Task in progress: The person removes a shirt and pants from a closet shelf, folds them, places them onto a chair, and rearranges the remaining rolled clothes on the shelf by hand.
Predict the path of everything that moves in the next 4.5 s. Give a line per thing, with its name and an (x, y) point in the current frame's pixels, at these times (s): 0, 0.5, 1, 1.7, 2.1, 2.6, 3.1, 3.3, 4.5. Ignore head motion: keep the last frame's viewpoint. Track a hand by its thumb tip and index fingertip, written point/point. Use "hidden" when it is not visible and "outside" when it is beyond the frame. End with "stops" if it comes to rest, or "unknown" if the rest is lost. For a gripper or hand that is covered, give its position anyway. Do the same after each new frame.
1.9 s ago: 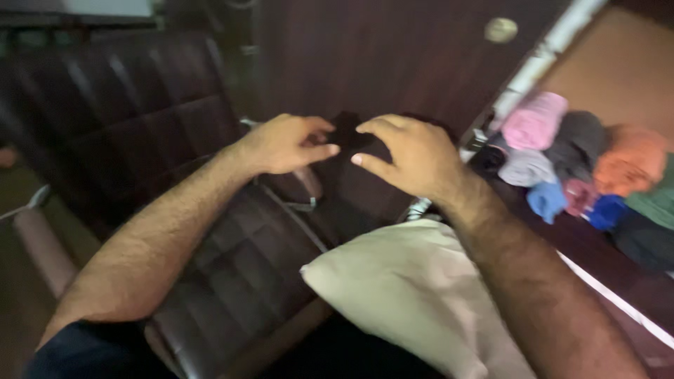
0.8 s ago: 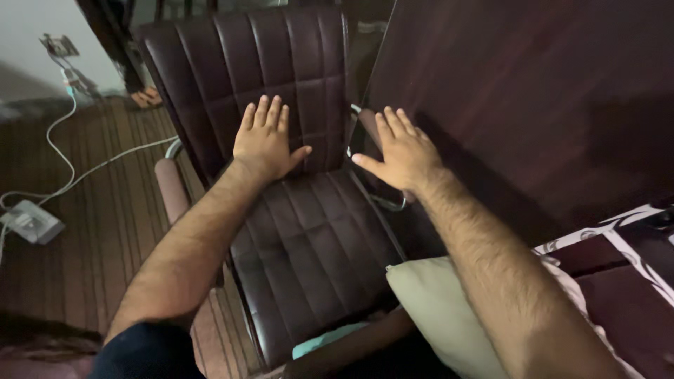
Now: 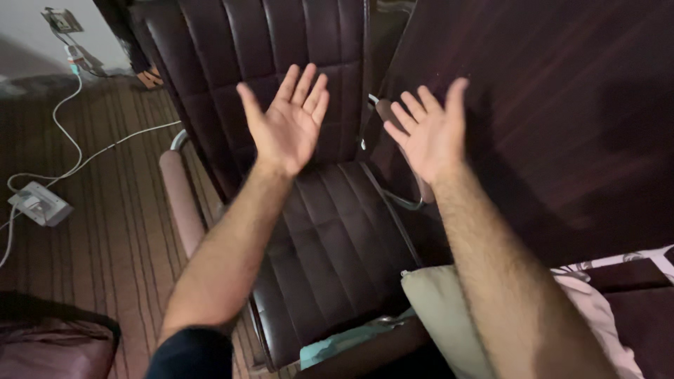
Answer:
left hand: (237, 85)/(297, 63) (287, 82)/(306, 70) (539, 143)/(546, 50) outside outside outside outside outside outside
right hand: (469, 85)/(419, 90) (491, 96)/(449, 99) (550, 166)/(637, 106) outside outside outside outside outside outside

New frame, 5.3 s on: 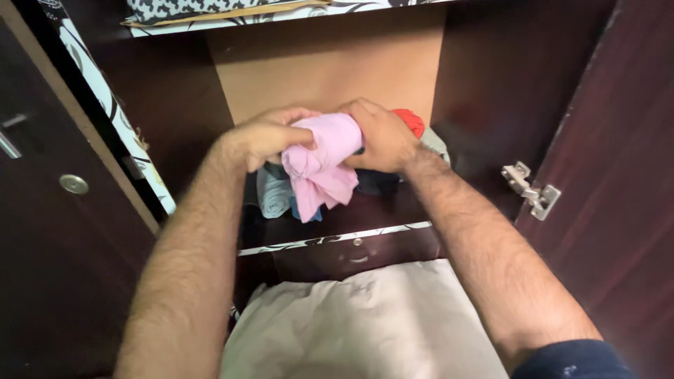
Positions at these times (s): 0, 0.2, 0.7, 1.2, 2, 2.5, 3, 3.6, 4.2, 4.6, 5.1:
pink T-shirt: (322, 156) (345, 189) (339, 202) (349, 208) (359, 209) (354, 212) (367, 209) (389, 207) (386, 207) (402, 207) (401, 211)
left hand: (313, 142)/(324, 121) (323, 167)/(335, 161) (341, 199)/(335, 167) (350, 209)/(322, 177) (355, 197)/(357, 187) (335, 198)/(342, 190) (348, 202)/(348, 183) (353, 201)/(349, 190) (340, 195)/(342, 186) (361, 191)/(347, 179) (337, 199)/(336, 175)
right hand: (346, 163)/(338, 115) (368, 196)/(361, 157) (360, 210)/(358, 179) (358, 210)/(374, 205) (372, 207)/(373, 167) (362, 214)/(364, 194) (380, 208)/(382, 189) (359, 207)/(356, 197) (372, 211)/(375, 192) (355, 210)/(343, 192) (359, 213)/(363, 194)

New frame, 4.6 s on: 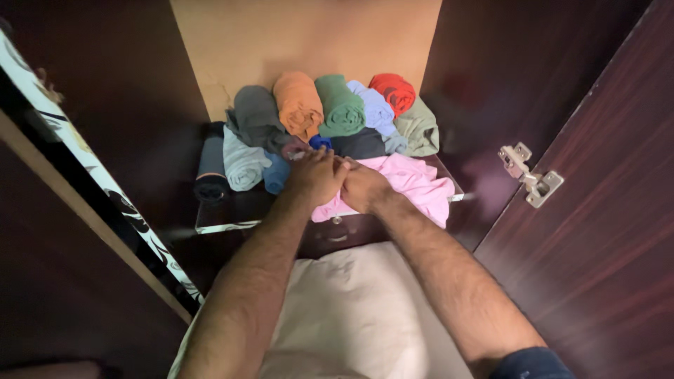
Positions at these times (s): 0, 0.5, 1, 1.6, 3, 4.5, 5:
left hand: (344, 165)/(328, 150) (316, 172)/(316, 145) (306, 170)/(309, 152) (323, 179)/(314, 150) (318, 184)/(310, 153) (321, 183)/(314, 155) (302, 174)/(295, 150)
right hand: (337, 185)/(324, 165) (340, 189)/(345, 168) (352, 186)/(357, 175) (332, 185)/(332, 170) (326, 190)/(325, 173) (326, 192)/(327, 171) (349, 188)/(352, 172)

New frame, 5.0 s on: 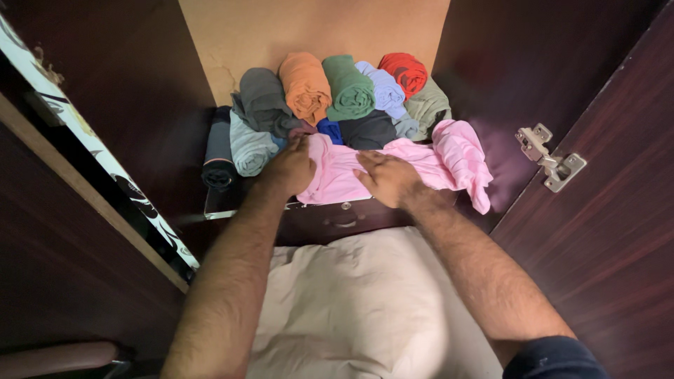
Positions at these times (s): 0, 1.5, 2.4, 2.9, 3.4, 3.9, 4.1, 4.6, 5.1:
pink T-shirt: (405, 165) (398, 162) (398, 162) (400, 163) (397, 163) (367, 154) (361, 150) (358, 151) (350, 155)
left hand: (310, 159)/(303, 135) (295, 158)/(293, 140) (299, 146)/(297, 145) (325, 155)/(316, 148) (310, 176)/(320, 161) (272, 148)/(280, 143) (282, 127)/(286, 125) (271, 126)/(271, 134) (271, 105)/(273, 124)
right hand: (359, 174)/(362, 157) (361, 181)/(373, 150) (334, 143)/(336, 145) (326, 156)/(340, 156) (330, 168)/(330, 156) (366, 132)/(366, 127) (359, 123)/(357, 126) (378, 114)/(376, 118) (363, 111)/(364, 122)

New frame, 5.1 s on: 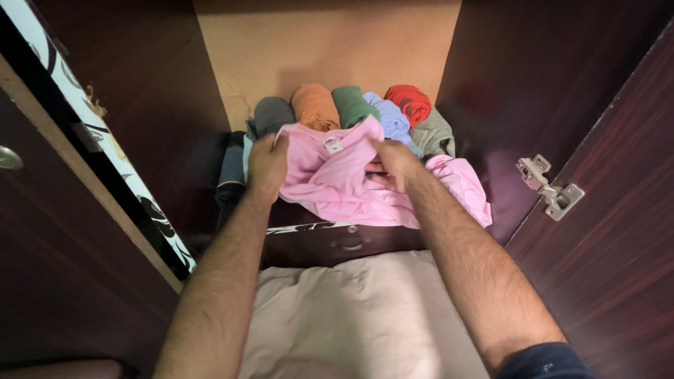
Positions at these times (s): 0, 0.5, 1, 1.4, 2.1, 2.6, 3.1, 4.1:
pink T-shirt: (358, 181) (357, 173) (365, 187) (366, 193) (354, 180) (352, 181) (352, 159) (367, 95)
left hand: (286, 134)/(286, 150) (278, 127)/(270, 139) (285, 153)/(265, 153) (263, 162)/(255, 158) (255, 137)/(243, 129) (256, 128)/(246, 128) (232, 71)/(212, 62) outside
right hand: (372, 140)/(372, 150) (387, 124)/(391, 123) (401, 143)/(417, 137) (410, 158)/(412, 151) (449, 116)/(449, 107) (436, 125)/(433, 115) (461, 82)/(469, 56) outside

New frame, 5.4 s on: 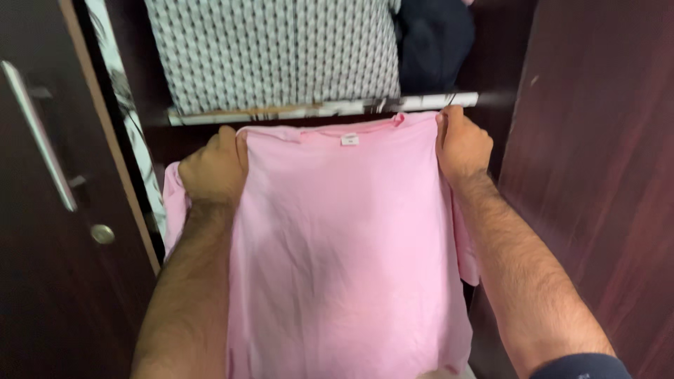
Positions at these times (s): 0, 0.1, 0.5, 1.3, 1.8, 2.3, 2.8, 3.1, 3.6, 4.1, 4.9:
pink T-shirt: (342, 253) (342, 256) (342, 288) (340, 318) (344, 333) (337, 306) (336, 288) (322, 286) (321, 296) (331, 271) (314, 244)
left hand: (244, 134)/(229, 146) (248, 148)/(233, 161) (258, 193)/(246, 204) (285, 213)/(281, 216) (319, 220)/(321, 225) (340, 243)/(321, 210) (329, 246)/(324, 232) (306, 228)/(298, 205) (322, 217)/(310, 195) (330, 234)/(302, 199) (290, 200)/(289, 194)
right hand: (438, 115)/(447, 113) (431, 130)/(438, 130) (410, 174)/(416, 175) (372, 206)/(373, 206) (337, 213)/(339, 214) (333, 198)/(333, 194) (354, 175)/(351, 166) (367, 191)/(370, 177) (327, 231)/(321, 193) (339, 189)/(335, 176) (362, 218)/(355, 204)

